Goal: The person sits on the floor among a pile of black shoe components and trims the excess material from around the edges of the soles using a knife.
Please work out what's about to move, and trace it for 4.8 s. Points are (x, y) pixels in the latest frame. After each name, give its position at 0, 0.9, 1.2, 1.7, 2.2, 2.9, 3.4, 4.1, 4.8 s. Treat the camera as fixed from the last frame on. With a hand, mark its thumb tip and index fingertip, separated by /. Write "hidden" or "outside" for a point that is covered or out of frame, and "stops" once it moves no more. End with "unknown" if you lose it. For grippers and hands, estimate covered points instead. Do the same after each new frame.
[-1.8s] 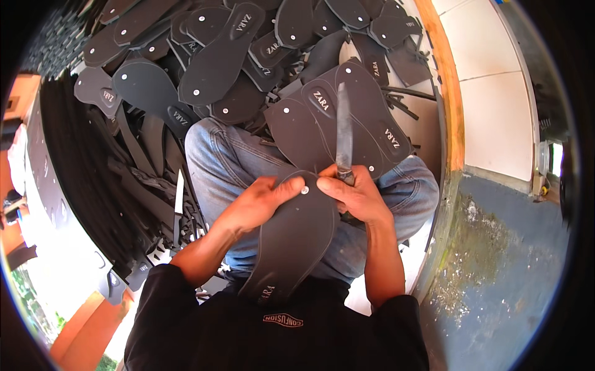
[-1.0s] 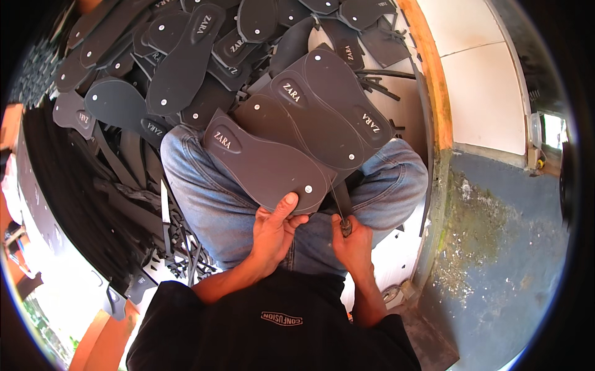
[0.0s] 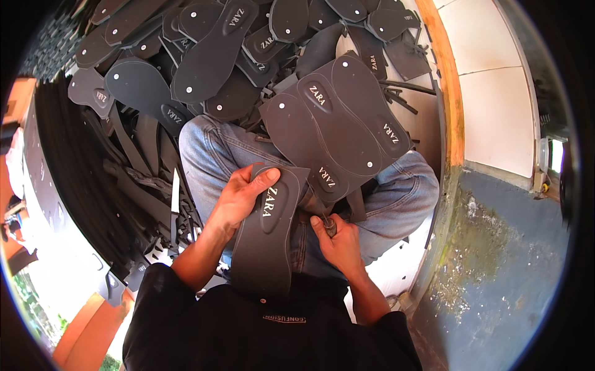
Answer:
worn steel trimming knife: (323, 213) (322, 179) (387, 176) (357, 220) (349, 204) (349, 175) (325, 168) (318, 160) (326, 161)
shiny knife with black handle: (175, 203) (175, 203) (175, 203) (175, 203) (175, 203) (175, 203) (158, 198) (279, 151) (260, 143)
black ZARA sole: (268, 230) (277, 244) (245, 99) (307, 168) (296, 171) outside stops
left hand: (276, 171)/(281, 175) (298, 193)/(300, 195) (193, 143)/(196, 141) (325, 198)/(327, 194) (318, 201)/(320, 197) (146, 164)/(142, 155) (166, 221)/(171, 220) (255, 183)/(253, 176) (247, 177)/(241, 172)
right hand: (315, 220)/(327, 231) (310, 187)/(318, 193) (360, 189)/(362, 204) (352, 227)/(359, 239) (344, 212)/(351, 218) (336, 197)/(340, 203) (323, 197)/(325, 192) (333, 181)/(328, 187) (332, 180)/(325, 187)

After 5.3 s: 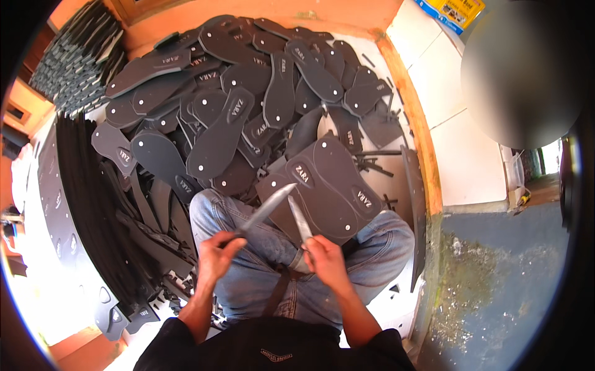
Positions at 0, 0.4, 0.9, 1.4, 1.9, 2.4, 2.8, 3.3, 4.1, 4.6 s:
worn steel trimming knife: (302, 225) (307, 230) (309, 220) (364, 236) (372, 267) (330, 286) (329, 288) (327, 284) (314, 274) hidden
shiny knife with black handle: (260, 214) (249, 221) hidden hidden hidden hidden hidden hidden hidden hidden
black ZARA sole sheet: (320, 190) (320, 190) (320, 190) (320, 190) (311, 192) (306, 216) (305, 216) (299, 214) stops
left hand: (243, 237)/(239, 236) (250, 237)/(243, 234) (207, 248)/(202, 247) (258, 245)/(261, 238) (276, 230)/(285, 228) (278, 239)/(285, 241) (278, 237)/(285, 240) (276, 240)/(282, 246) (278, 238)/(285, 249) (286, 237)/(296, 251)
right hand: (310, 237)/(306, 245) (307, 238)/(300, 247) (313, 237)/(307, 246) (350, 256)/(357, 249) (346, 280)/(350, 274) (332, 299)/(332, 296) (333, 304)/(332, 299) (327, 292)/(328, 290) (307, 273)/(309, 267) (291, 259)/(297, 246)

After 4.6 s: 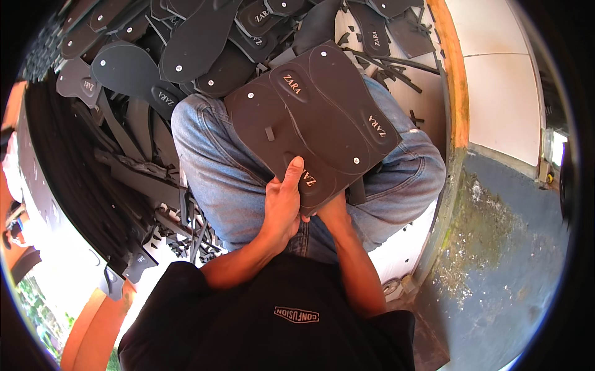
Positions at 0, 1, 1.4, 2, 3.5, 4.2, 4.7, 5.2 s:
worn steel trimming knife: hidden hidden hidden (315, 106) (387, 183) (345, 186) (359, 139) (337, 198)
black ZARA sole sheet: (312, 122) (309, 125) (309, 127) (346, 102) stops
black ZARA sole: hidden hidden hidden (250, 183) (231, 117) (265, 149) (251, 157) (266, 208)
left hand: (298, 156)/(309, 174) (293, 155)/(301, 173) (283, 159)/(292, 176) (237, 208)/(247, 204) (277, 151)/(272, 140) (307, 178)/(304, 174) (307, 198)/(304, 192) (248, 136)/(258, 134)
right hand: (302, 182)/(308, 165) (299, 161)/(303, 149) (297, 137)/(304, 126) (265, 152)/(269, 152) (369, 185)/(372, 197) (338, 193)/(347, 197) (329, 168)/(334, 173) (323, 200)/(332, 207)

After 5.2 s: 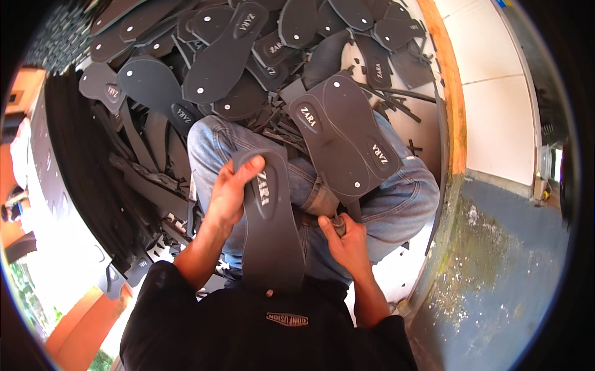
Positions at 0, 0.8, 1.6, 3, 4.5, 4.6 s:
worn steel trimming knife: (335, 220) (382, 185) (348, 221) (369, 229) (348, 246) (348, 244)
black ZARA sole sheet: (345, 134) (345, 134) (345, 134) (315, 149) (324, 168) (324, 167)
black ZARA sole: (270, 223) (269, 152) (296, 175) (180, 20) stops
left hand: (258, 158)/(267, 157) (201, 142)/(213, 137) (321, 217)/(320, 206) (301, 189)/(300, 180) (306, 197)/(305, 190) (306, 196)/(305, 190)
right hand: (322, 221)/(330, 229) (363, 189)/(363, 202) (345, 229)/(350, 233) (351, 236)/(357, 250) (343, 256)/(348, 265) (343, 254)/(348, 264)

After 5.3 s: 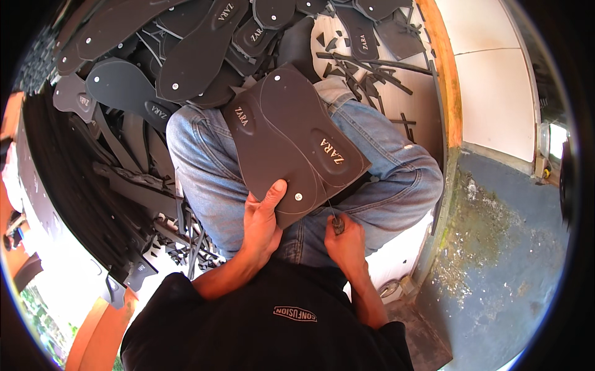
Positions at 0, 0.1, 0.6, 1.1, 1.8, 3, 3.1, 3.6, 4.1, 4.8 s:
worn steel trimming knife: (334, 214) (333, 213) (330, 209) hidden hidden hidden hidden (250, 79) (394, 119) (329, 211)
black ZARA sole sheet: (296, 144) (295, 143) (291, 145) (291, 146) (291, 146) (305, 134) (307, 134) (340, 74) stops
black ZARA sole: hidden hidden hidden hidden hidden hidden hidden (308, 188) (265, 167) (269, 232)
left hand: (282, 182)/(282, 172) (281, 183)/(282, 173) (279, 186)/(281, 175) (279, 187)/(279, 176) (276, 184)/(280, 180) (302, 167)/(314, 169) (305, 167)/(316, 170) (319, 242)/(324, 235) (151, 168)/(197, 159) (268, 170)/(272, 175)
right hand: (330, 223)/(335, 227) (329, 221)/(334, 224) (323, 211)/(328, 213) (313, 197)/(318, 183) (301, 177)/(301, 158) (284, 144)/(288, 135) (282, 144)/(286, 136) (250, 92)/(253, 95) (356, 147)/(355, 147) (324, 217)/(336, 219)

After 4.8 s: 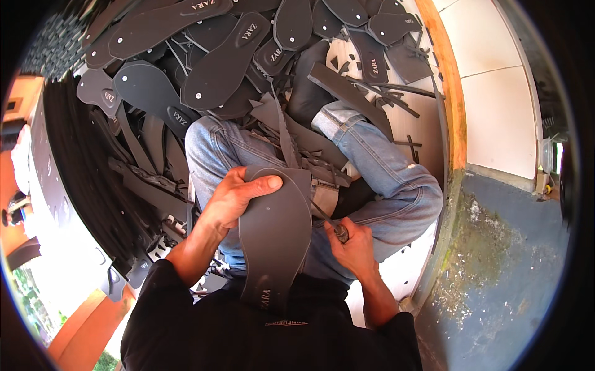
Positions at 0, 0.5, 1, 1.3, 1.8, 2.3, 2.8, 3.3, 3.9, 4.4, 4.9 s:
worn steel trimming knife: (333, 224) (330, 168) (406, 169) (365, 215) (356, 187) (334, 226) (328, 223) (385, 168) (358, 226) (357, 189) (362, 194)
black ZARA sole: (274, 237) (290, 237) (290, 144) (300, 162) (284, 176) (265, 224) (276, 236) (271, 152) (297, 167) (287, 160) (112, 8)
left hand: (278, 178)/(282, 184) (307, 196)/(309, 193) (322, 183)/(322, 160) (319, 187)/(320, 177) (305, 208)/(304, 198) (254, 149)/(259, 157) (287, 175)/(284, 182) (195, 140)/(204, 131) (326, 205)/(326, 194) (315, 220)/(314, 203) (295, 88)/(310, 63)
right hand: (328, 229)/(339, 232) (315, 168)/(320, 170) (354, 183)/(352, 188) (355, 223)/(364, 238) (342, 194)/(343, 204) (317, 231)/(329, 240) (319, 222)/(329, 230) (364, 174)/(366, 189) (352, 236)/(359, 246) (347, 195)/(353, 205) (350, 202)/(356, 216)

